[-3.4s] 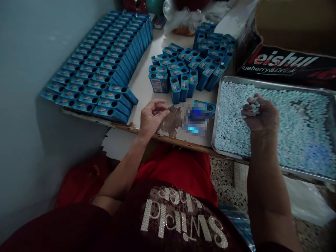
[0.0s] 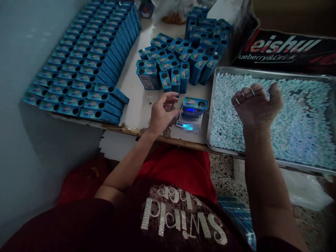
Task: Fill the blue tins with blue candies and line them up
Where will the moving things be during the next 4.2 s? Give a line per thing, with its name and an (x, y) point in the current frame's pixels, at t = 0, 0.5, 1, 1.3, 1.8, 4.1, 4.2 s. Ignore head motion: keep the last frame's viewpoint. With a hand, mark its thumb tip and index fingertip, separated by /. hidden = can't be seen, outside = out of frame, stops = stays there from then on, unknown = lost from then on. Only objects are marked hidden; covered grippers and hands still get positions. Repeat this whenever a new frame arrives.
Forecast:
blue candy tin: (194, 107) (195, 107) (221, 101) (223, 95) (193, 106) (114, 63) (120, 82)
left hand: (181, 112)/(178, 96) (188, 114)/(183, 96) (210, 97)/(222, 96) (213, 94)/(222, 88) (193, 112)/(188, 101) (115, 66)/(118, 55) (116, 80)/(125, 77)
right hand: (275, 78)/(258, 89) (264, 81)/(242, 91) (235, 79)/(222, 96) (234, 93)/(226, 99) (224, 102)/(224, 96) (178, 90)/(169, 81) (178, 85)/(170, 82)

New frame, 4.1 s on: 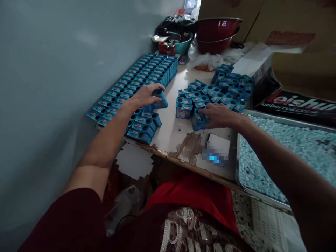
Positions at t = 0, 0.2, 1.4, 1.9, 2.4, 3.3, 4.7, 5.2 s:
blue candy tin: (160, 98) (161, 111) hidden (150, 112) stops
blue candy tin: (199, 119) (199, 119) (222, 142) (222, 142) (222, 142) (274, 135) (271, 142) (224, 139)
handful of blue candies: hidden hidden hidden hidden (273, 154) (254, 149) hidden (258, 148)
left hand: (160, 100)/(164, 93) (159, 110)/(165, 108) (172, 111)/(168, 105) (186, 137)/(190, 131) (205, 144)/(207, 128) (269, 132)/(272, 138) (256, 133)/(272, 135) (224, 144)/(216, 131)
right hand: (207, 124)/(199, 115) (207, 120)/(200, 116) (254, 166)/(253, 152) unknown

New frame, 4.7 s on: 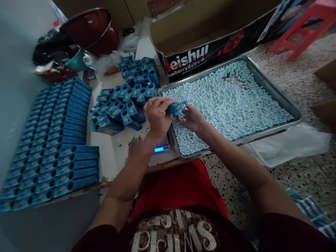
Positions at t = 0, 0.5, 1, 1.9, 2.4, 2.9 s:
blue candy tin: (176, 109) (147, 131) stops
handful of blue candies: hidden (185, 114) (185, 115) (173, 118) hidden hidden
left hand: (168, 106)/(177, 101) (155, 133)/(143, 125) (137, 145)/(126, 135) (122, 158)/(117, 151) (133, 152)/(130, 146) (135, 151)/(132, 144)

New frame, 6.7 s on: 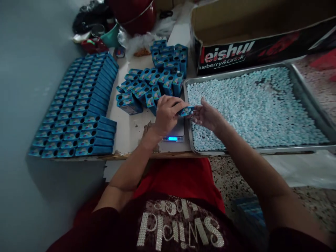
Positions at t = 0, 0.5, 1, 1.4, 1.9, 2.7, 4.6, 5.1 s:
blue candy tin: (184, 111) (171, 113) (173, 120) (99, 113) stops
blue candy tin: (151, 103) (151, 103) (151, 103) (151, 103) (151, 103) (151, 103) (172, 121) (173, 121)
left hand: (176, 112)/(190, 108) (176, 116)/(168, 107) (170, 128)/(162, 113) (148, 126)/(142, 118) (176, 123)/(177, 103) (165, 129)/(166, 108) (118, 115)/(112, 102) (142, 136)/(146, 129)
right hand: (198, 92)/(191, 108) (193, 113)/(189, 109) (192, 110)/(193, 110) (193, 112)/(194, 108) (206, 110)/(205, 107) (201, 119)/(201, 119) (183, 121)/(188, 117) unknown

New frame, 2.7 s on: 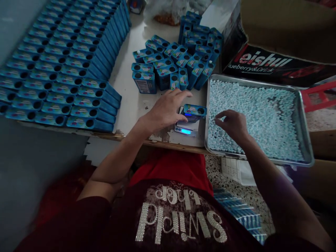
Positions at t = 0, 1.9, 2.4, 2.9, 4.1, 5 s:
blue candy tin: (175, 82) (193, 114) stops
handful of blue candies: hidden hidden hidden (250, 114) hidden (223, 106)
left hand: (183, 120)/(192, 98) (125, 88)/(121, 70) (154, 120)/(160, 114) (163, 121)/(167, 108) (187, 123)/(188, 105) (175, 123)/(176, 108)
right hand: (216, 119)/(216, 118) (202, 116)/(205, 113) unknown

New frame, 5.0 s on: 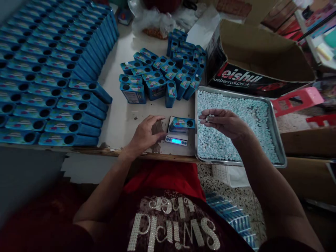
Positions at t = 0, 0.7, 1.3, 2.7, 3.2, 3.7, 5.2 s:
blue candy tin: (183, 125) (183, 125) (183, 125) (186, 123) (95, 47) hidden (99, 84)
blue candy tin: (171, 94) (171, 94) (171, 94) (171, 94) (171, 94) (181, 121) (181, 122)
handful of blue candies: (209, 118) (223, 123) (231, 126) hidden hidden hidden hidden
left hand: (165, 133)/(165, 119) (159, 133)/(160, 122) (156, 130)/(156, 121) (183, 127)/(189, 119) (98, 55)/(99, 41) unknown
right hand: (205, 120)/(202, 114) (191, 123)/(185, 117) (230, 123)/(231, 120) (203, 109)/(203, 108) (175, 92)/(174, 93) (183, 118)/(186, 122) (205, 130)/(205, 127)

